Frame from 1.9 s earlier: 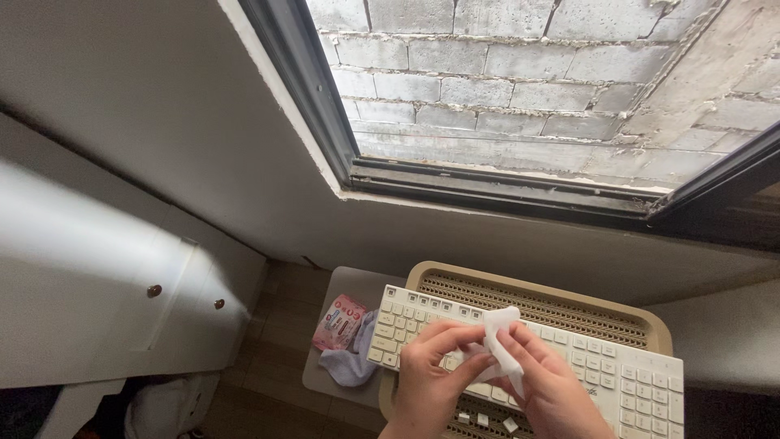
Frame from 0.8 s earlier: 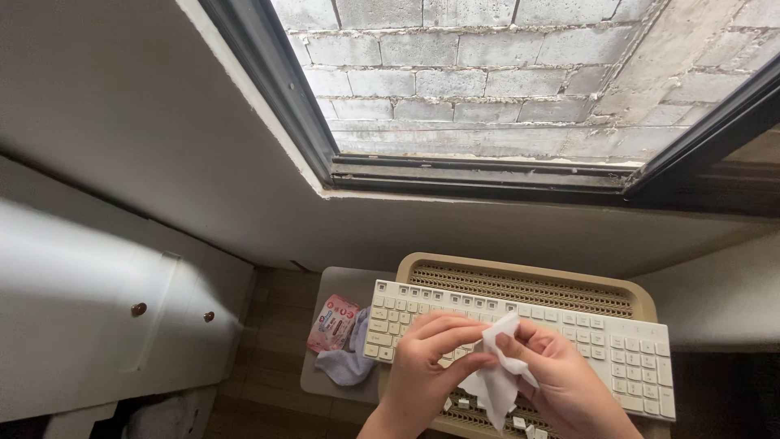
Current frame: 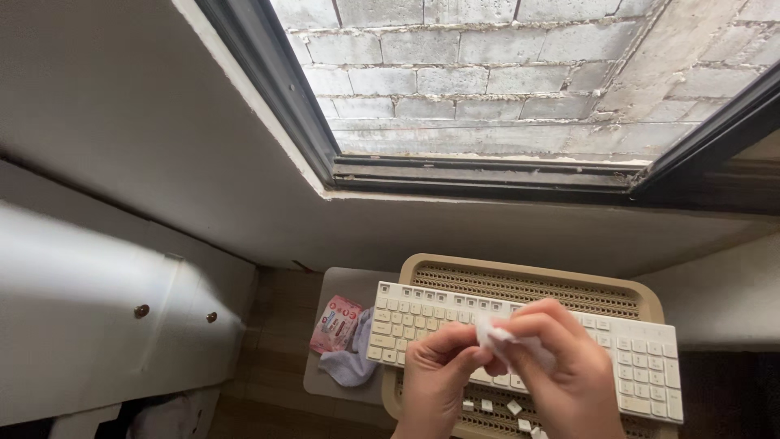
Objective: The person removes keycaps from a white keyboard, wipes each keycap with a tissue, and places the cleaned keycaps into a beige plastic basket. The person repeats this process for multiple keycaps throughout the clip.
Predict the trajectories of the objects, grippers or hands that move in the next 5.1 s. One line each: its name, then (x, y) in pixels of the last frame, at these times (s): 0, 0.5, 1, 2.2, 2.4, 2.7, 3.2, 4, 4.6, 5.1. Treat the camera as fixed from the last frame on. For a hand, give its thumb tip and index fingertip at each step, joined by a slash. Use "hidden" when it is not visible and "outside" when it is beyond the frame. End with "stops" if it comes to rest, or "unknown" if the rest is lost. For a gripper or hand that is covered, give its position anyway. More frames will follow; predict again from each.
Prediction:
white tissue: (502, 340) (485, 317) (477, 286) (483, 306) (484, 304) (492, 316) (482, 313) (518, 374) (479, 429) outside
left hand: (485, 346)/(492, 331) (464, 320)/(483, 310) (469, 298)/(479, 282) (476, 304)/(480, 291) (476, 307)/(481, 293) (478, 310)/(483, 294) (471, 313)/(476, 298) (505, 360)/(502, 337) (455, 411)/(449, 381) outside
right hand: (495, 347)/(489, 338) (490, 324)/(482, 310) (486, 290)/(480, 278) (487, 300)/(477, 286) (488, 301)/(478, 289) (494, 305)/(483, 296) (488, 305)/(477, 297) (530, 367)/(526, 357) (490, 405)/(485, 390) outside

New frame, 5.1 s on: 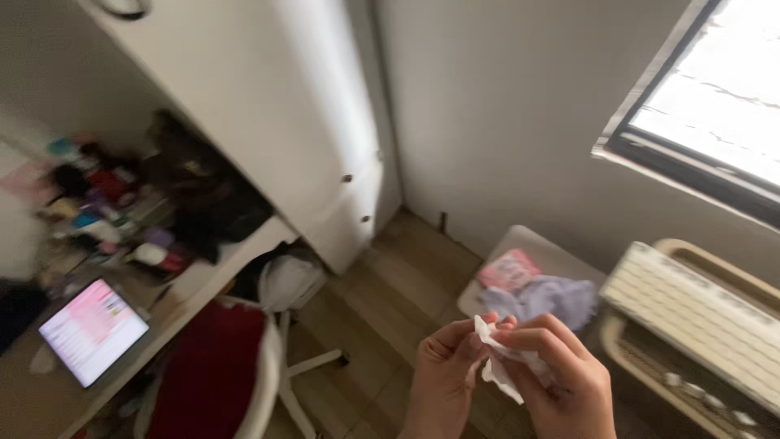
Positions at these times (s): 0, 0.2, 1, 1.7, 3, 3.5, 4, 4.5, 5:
white tissue: (500, 362) (431, 327) (406, 297) (402, 297) (396, 293) (417, 300) (498, 298) (744, 347) outside
white keycap: hidden hidden hidden hidden hidden (407, 277) (487, 268) (728, 299) hidden
left hand: (479, 338)/(490, 324) (417, 311)/(431, 304) (394, 282)/(410, 273) (387, 285)/(398, 277) (386, 292)/(395, 281) (400, 279)/(410, 272) (479, 274)/(496, 264) (711, 305)/(729, 295) outside
right hand: (503, 355)/(505, 335) (435, 320)/(434, 298) (415, 288)/(409, 275) (409, 287)/(407, 278) (407, 286)/(399, 275) (419, 287)/(420, 277) (500, 283)/(503, 269) (752, 329)/(771, 313) outside

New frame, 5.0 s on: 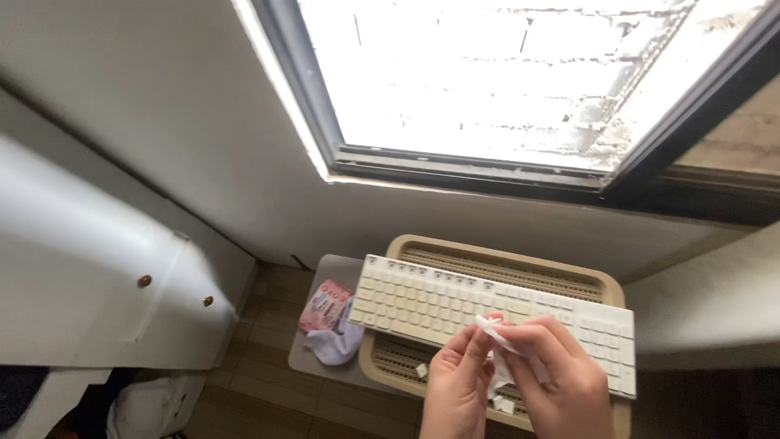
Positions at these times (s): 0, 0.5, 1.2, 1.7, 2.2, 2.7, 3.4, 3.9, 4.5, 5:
white tissue: (500, 354) (529, 334) (489, 321) (487, 317) (506, 319) (498, 329) (501, 339) (506, 342) (501, 351) (507, 326)
white keycap: hidden hidden hidden (476, 300) (481, 301) (478, 301) (485, 305) (488, 313) (482, 306) (486, 312)
left hand: (483, 333)/(495, 324) (497, 305)/(519, 305) (480, 302)/(454, 255) (467, 297)/(450, 261) (466, 299)/(459, 270) (466, 298)/(458, 272) (479, 314)/(483, 303) (478, 316)/(485, 304) (464, 311)/(488, 311) (475, 313)/(472, 317)
right hand: (504, 341)/(504, 326) (528, 317)/(526, 302) (491, 296)/(488, 293) (496, 298)/(492, 297) (504, 310)/(497, 284) (493, 319)/(490, 305) (496, 320)/(491, 299) (500, 327)/(502, 318) (497, 337)/(492, 304) (510, 324)/(509, 304)

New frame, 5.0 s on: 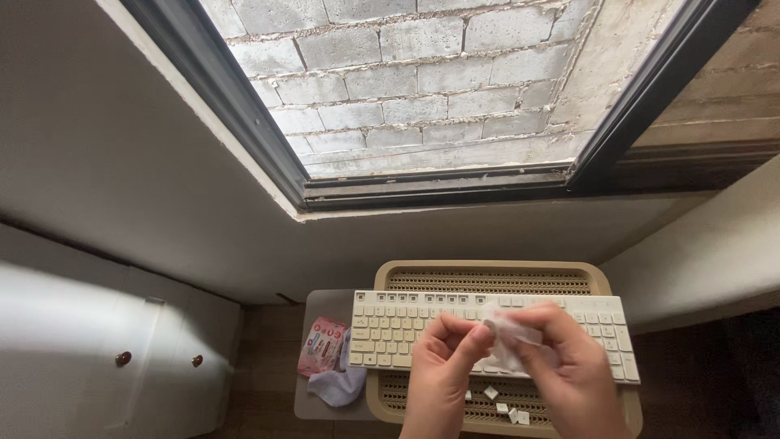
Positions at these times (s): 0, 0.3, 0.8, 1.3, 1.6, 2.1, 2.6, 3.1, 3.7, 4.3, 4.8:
white tissue: (512, 338) (496, 331) (495, 324) (477, 330) (500, 329) (500, 328) (506, 330) (496, 333) (482, 346) (491, 360) (482, 368)
white keycap: (489, 326) (479, 317) (474, 311) (470, 305) (468, 302) (470, 306) (473, 310) (476, 314) (462, 326) (470, 352) (467, 353)
left hand: (479, 328)/(475, 332) (476, 322)/(484, 313) (466, 302)/(489, 309) (452, 306)/(479, 313) (451, 306)/(475, 304) (470, 315)/(491, 323) (476, 316)/(507, 321) (469, 324)/(485, 316) (466, 335)/(468, 325) (471, 362)/(469, 351) (468, 363)/(469, 353)
right hand: (515, 336)/(511, 315) (495, 329)/(491, 320) (494, 313)/(490, 300) (482, 324)/(475, 316) (500, 323)/(496, 316) (490, 322)/(489, 314) (497, 320)/(496, 313) (488, 322)/(484, 317) (477, 334)/(472, 335) (479, 352)/(474, 344) (479, 355)/(476, 350)

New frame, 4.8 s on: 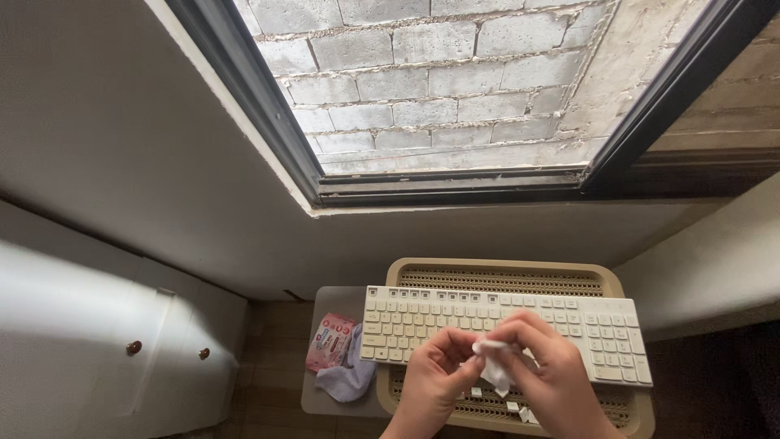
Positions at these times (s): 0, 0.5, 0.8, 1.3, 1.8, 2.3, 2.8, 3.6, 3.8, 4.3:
white tissue: (494, 363) (520, 354) (509, 375) (508, 398) (512, 392) (508, 395) (502, 359) (508, 347) (508, 353) (504, 334)
white keycap: (478, 349) (495, 357) (498, 351) (508, 352) (492, 359) (491, 351) (475, 336) (485, 331) (484, 333) (490, 340)
left hand: (479, 359)/(479, 349) (494, 368)/(494, 348) (498, 362)/(499, 336) (515, 362)/(496, 354) (494, 372)/(482, 380) (493, 367)/(478, 370) (476, 353)/(476, 341) (487, 347)/(486, 332) (486, 348)/(485, 333) (490, 352)/(490, 340)
right hand: (490, 351)/(487, 346) (523, 333)/(517, 336) (515, 351)/(507, 352) (524, 355)/(509, 357) (534, 350)/(521, 351) (511, 357)/(494, 359) (509, 353)/(501, 348) (504, 345)/(507, 333) (502, 344)/(503, 321) (507, 352)/(507, 341)

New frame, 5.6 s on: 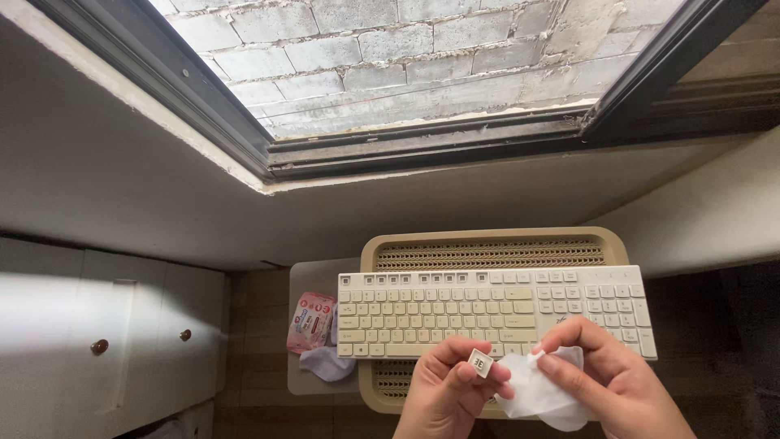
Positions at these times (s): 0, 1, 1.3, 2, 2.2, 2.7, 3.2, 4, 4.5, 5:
white tissue: (545, 388) (570, 357) (563, 304) (582, 335) (578, 347) (579, 386) stops
white keycap: (480, 362) (482, 377) stops
thin metal prying tool: hidden (584, 391) (584, 391) (598, 370) (601, 364) (548, 280) (511, 274) (502, 276) stops
left hand: (467, 362)/(484, 348) (540, 395)/(523, 327) (535, 304)/(552, 283) (566, 342)/(575, 309) (566, 371)/(566, 330) (481, 306)/(487, 286) (489, 290)/(485, 275) (473, 288)/(470, 279) (485, 280)/(481, 273) (490, 280)/(489, 270)
right hand: (550, 363)/(546, 350) (587, 336)/(576, 333) (577, 350)/(577, 348) (584, 398)/(585, 386) (596, 374)/(593, 360) (523, 281)/(536, 290) (510, 273)/(520, 277) (480, 283)/(480, 272) (494, 272)/(500, 268) (489, 273)/(502, 282)

